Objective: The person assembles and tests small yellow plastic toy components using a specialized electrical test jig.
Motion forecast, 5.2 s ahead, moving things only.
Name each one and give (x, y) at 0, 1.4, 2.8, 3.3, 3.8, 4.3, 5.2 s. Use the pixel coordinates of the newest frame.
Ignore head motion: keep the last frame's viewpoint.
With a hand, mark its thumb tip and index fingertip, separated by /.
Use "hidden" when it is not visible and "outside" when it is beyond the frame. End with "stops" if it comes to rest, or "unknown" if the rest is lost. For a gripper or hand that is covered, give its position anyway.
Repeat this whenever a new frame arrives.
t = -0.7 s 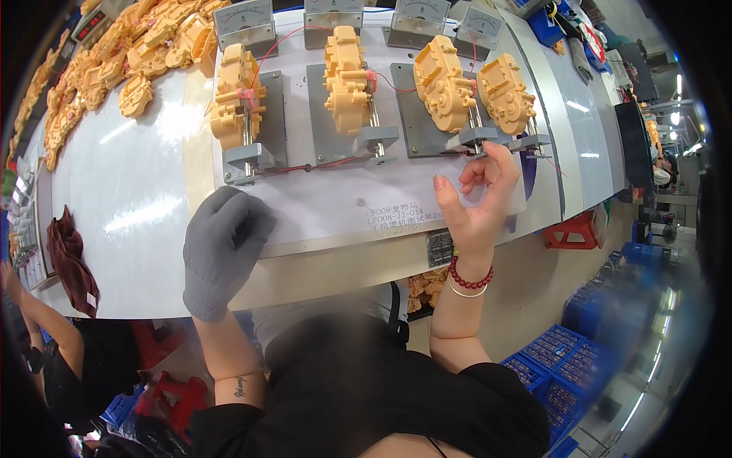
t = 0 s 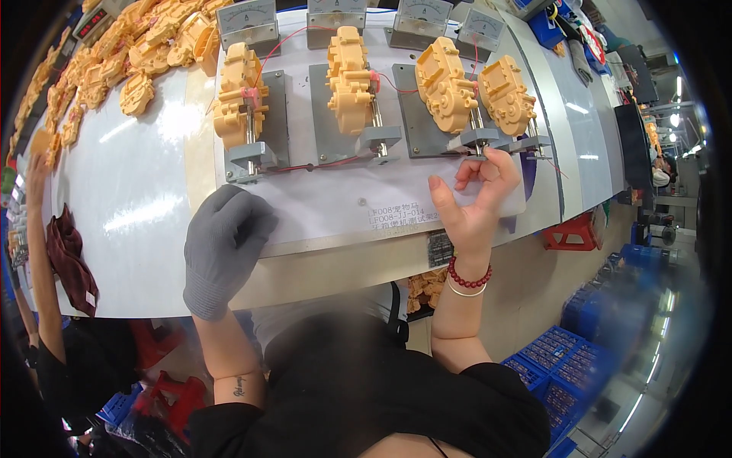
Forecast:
left hand: (267, 221)/(257, 218) (269, 221)/(260, 217) (350, 197)/(338, 184) (362, 208)/(348, 191) (364, 202)/(349, 194) (289, 205)/(281, 204) (270, 217)/(261, 212)
right hand: (431, 181)/(485, 148) (440, 184)/(497, 154) (515, 183)/(514, 181) (508, 183)/(508, 183) (507, 181)/(511, 177) (462, 193)/(472, 186) (447, 189)/(449, 183)

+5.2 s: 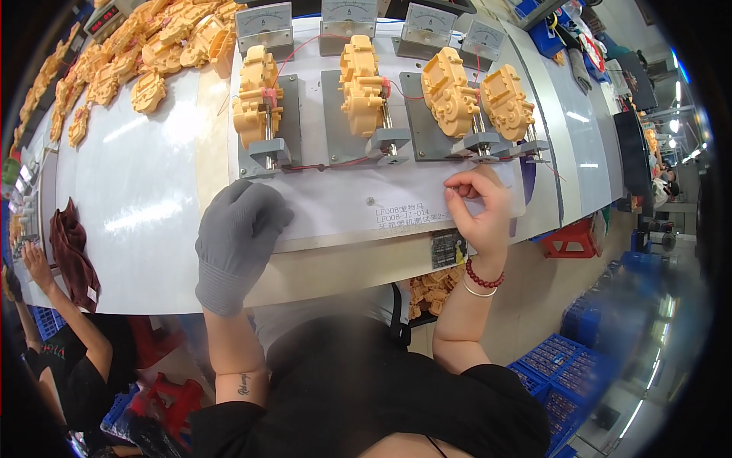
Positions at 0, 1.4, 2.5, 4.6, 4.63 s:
left hand: (281, 215)/(272, 210) (275, 213)/(271, 206) (283, 211)/(272, 201) (305, 207)/(296, 205) (299, 207)/(289, 205)
right hand: (451, 193)/(453, 186) (454, 192)/(453, 186) (450, 185)/(454, 186) (433, 228)/(437, 222) (414, 229)/(416, 224)

